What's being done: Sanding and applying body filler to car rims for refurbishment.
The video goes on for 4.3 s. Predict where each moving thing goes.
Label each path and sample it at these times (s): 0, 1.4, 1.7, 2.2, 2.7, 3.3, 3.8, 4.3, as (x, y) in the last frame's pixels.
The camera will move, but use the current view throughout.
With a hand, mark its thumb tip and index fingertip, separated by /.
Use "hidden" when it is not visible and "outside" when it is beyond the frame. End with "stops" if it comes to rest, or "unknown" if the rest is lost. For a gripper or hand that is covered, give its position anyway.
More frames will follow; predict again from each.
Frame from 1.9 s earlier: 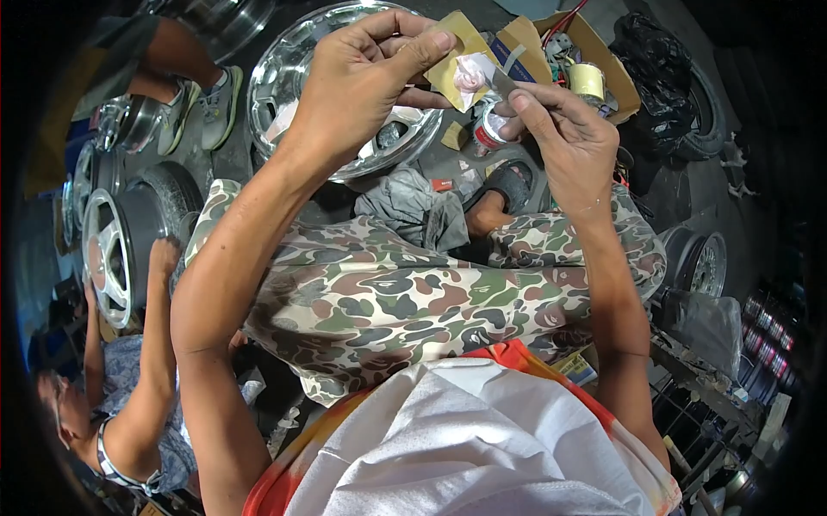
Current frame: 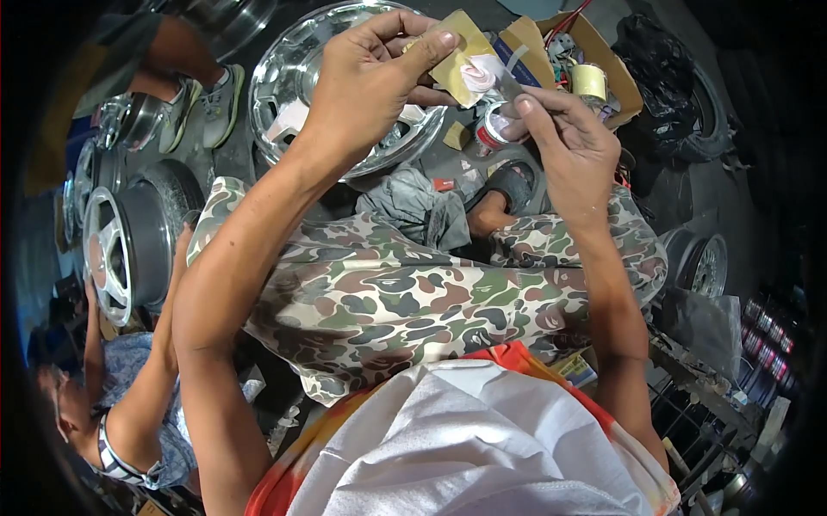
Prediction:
yellow mixing card with pink filler: (465, 59) (446, 130) (441, 198) hidden hidden hidden hidden hidden
metal putty blade: (508, 85) (583, 102) (575, 83) (581, 97) (594, 99) (559, 118) (536, 121) (531, 110)
small red hardener container: (443, 184) (443, 184) (460, 168) (487, 142) (512, 119) (511, 91) (511, 95) (505, 79)
left hand: (453, 38)/(452, 42) (439, 108)/(441, 111) (444, 194)/(440, 187) (442, 198)/(439, 197) (493, 135)/(499, 129) (464, 102)/(486, 87) (467, 105)/(484, 96) (460, 97)/(474, 81)
right hand: (529, 104)/(522, 92) (588, 117)/(587, 92) (599, 121)/(600, 97) (603, 134)/(606, 108) (615, 135)/(620, 117) (589, 155)/(598, 133) (561, 151)/(564, 132) (561, 136)/(543, 124)

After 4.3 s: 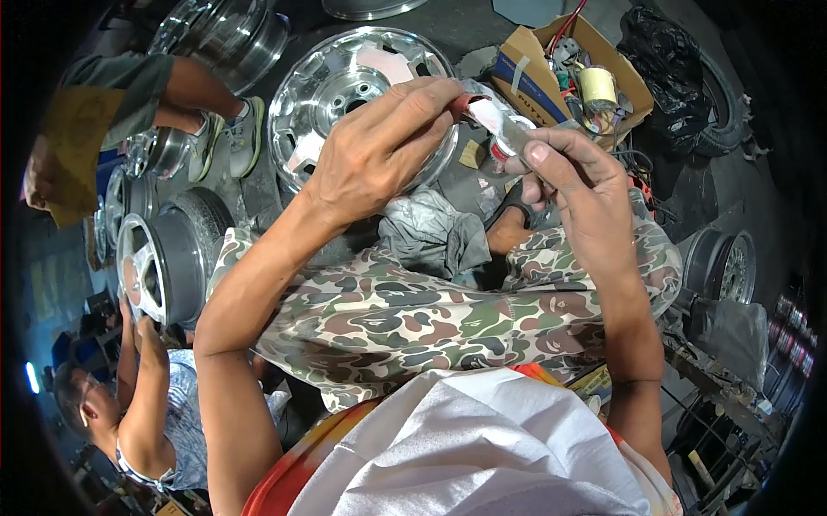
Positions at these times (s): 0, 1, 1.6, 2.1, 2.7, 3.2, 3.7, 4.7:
metal putty blade: (504, 128) (520, 122) (508, 143) (526, 135) (479, 166) (471, 132) (461, 116) (465, 126)
small red hardener container: (464, 104) (466, 107) (478, 128) hidden hidden (443, 198) stops
left hand: (437, 124)/(445, 109) (441, 134)/(452, 116) (444, 147)/(462, 129) (480, 199)/(484, 192) (480, 174)/(475, 173) (411, 85)/(409, 91) (411, 80)/(411, 83) (407, 74)/(409, 75)
right hand: (536, 150)/(520, 140) (552, 141)/(533, 132) (537, 157)/(537, 141) (559, 150)/(547, 142) (517, 167)/(505, 174) (512, 161)/(510, 139) (498, 150)/(496, 130) (502, 152)/(498, 133)

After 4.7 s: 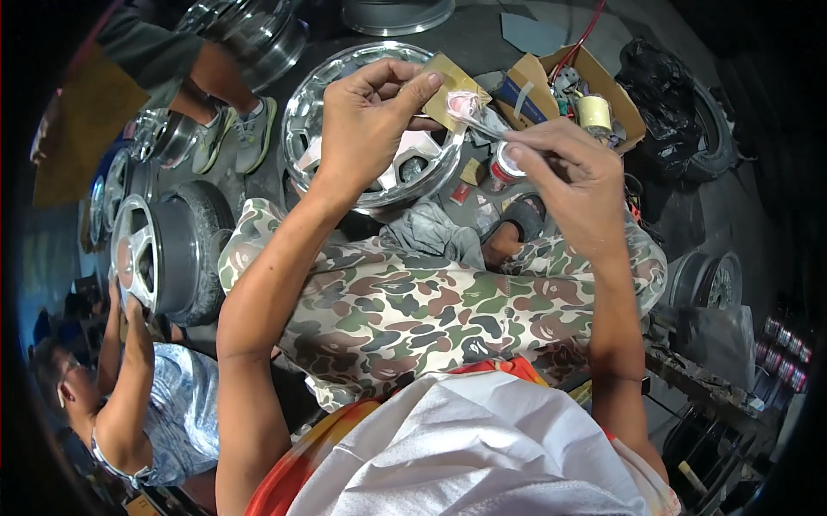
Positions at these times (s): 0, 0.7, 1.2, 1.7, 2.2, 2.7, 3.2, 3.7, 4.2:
metal putty blade: (482, 128) (503, 126) (480, 131) (512, 113) (504, 111) (516, 111) (487, 139) (496, 113) (494, 127)
left hand: (438, 79)/(437, 81) (438, 78)/(439, 80) (439, 77)/(439, 77) (443, 77)/(444, 81) (436, 72)/(438, 76) (442, 71)/(446, 76) (450, 83)/(452, 93) (443, 84)/(450, 96) (421, 71)/(425, 82)
right hand: (513, 152)/(509, 136) (524, 145)/(520, 126) (514, 152)/(510, 136) (534, 133)/(527, 124) (524, 136)/(523, 121) (535, 134)/(529, 121) (510, 153)/(500, 142) (519, 143)/(519, 125) (518, 158)/(518, 139)

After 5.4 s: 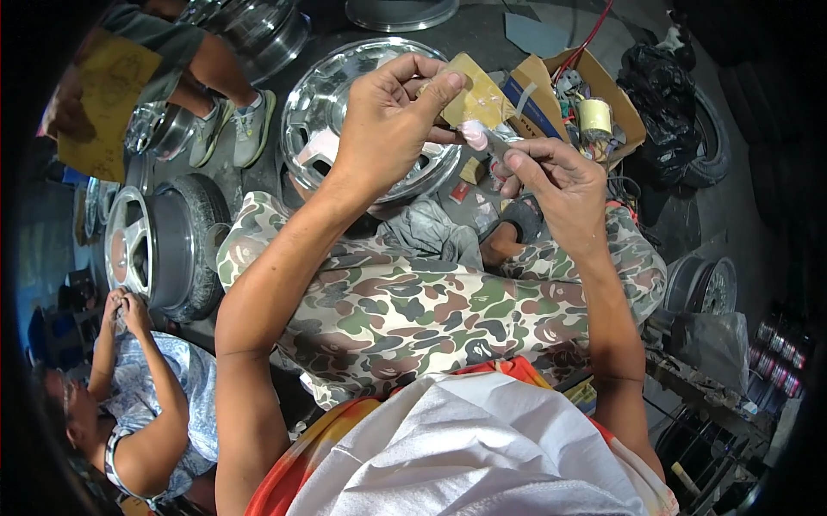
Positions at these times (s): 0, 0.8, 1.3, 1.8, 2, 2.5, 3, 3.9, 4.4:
yellow mixing card with pink filler: (476, 94) (461, 92) (453, 81) (452, 129) (453, 117) (467, 89) (468, 92) (475, 101) (479, 98)
metal putty blade: (495, 144) (494, 123) (510, 133) (495, 136) (500, 135) (493, 129) (503, 116) (497, 135) (494, 110)
left hand: (461, 77)/(460, 84) (439, 77)/(442, 84) (429, 65)/(435, 73) (452, 102)/(453, 112) (452, 93)/(456, 104) (450, 73)/(456, 77) (453, 74)/(457, 75) (461, 76)/(467, 83) (452, 81)/(464, 88)
right hand: (516, 158)/(507, 147) (519, 161)/(520, 144) (530, 154)/(522, 142) (521, 157)/(518, 142) (519, 157)/(514, 145) (512, 156)/(507, 140) (530, 143)/(533, 126) (513, 152)/(504, 139) (515, 149)/(521, 125)

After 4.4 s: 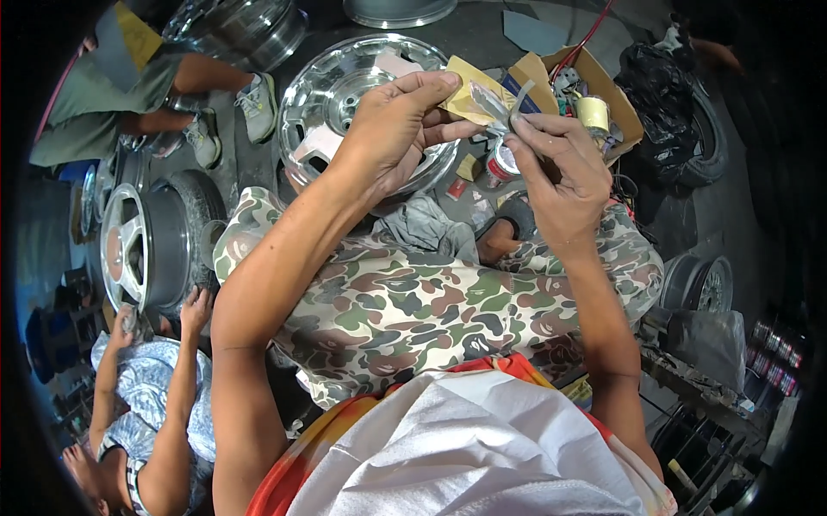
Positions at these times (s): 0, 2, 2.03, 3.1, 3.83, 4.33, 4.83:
yellow mixing card with pink filler: (478, 94) (462, 87) (466, 91) (432, 51) (392, 45) hidden hidden
metal putty blade: (494, 106) (506, 122) (503, 115) (520, 117) (543, 91) hidden hidden
left hand: (451, 77)/(463, 84) (442, 70)/(449, 75) (444, 72)/(452, 78) (405, 44)/(419, 47) (362, 37)/(369, 37) (221, 43)/(237, 42) (230, 47)/(246, 46)
right hand: (514, 144)/(520, 121) (517, 155)/(513, 138) (518, 152)/(516, 133) (535, 141)/(530, 129) (550, 93)/(533, 85) (377, 124)/(380, 112) (366, 130)/(372, 122)

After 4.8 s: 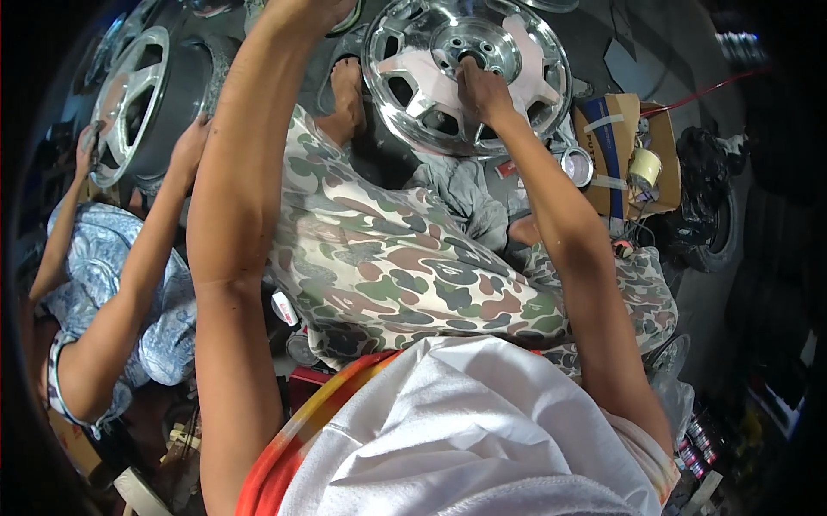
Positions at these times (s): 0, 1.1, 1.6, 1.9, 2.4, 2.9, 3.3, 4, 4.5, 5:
metal putty blade: hidden (514, 28) (487, 22) (486, 35) (437, 37) (432, 48) (436, 54) (439, 64) (421, 47) (423, 46)
right hand: (459, 74)/(467, 69) (546, 57)/(538, 28) (523, 53)/(512, 27) (510, 65)/(500, 42) (449, 49)/(446, 40) (449, 61)/(442, 53) (451, 62)/(441, 53) (441, 66)/(433, 57) (438, 55)/(429, 47) (440, 56)/(432, 49)

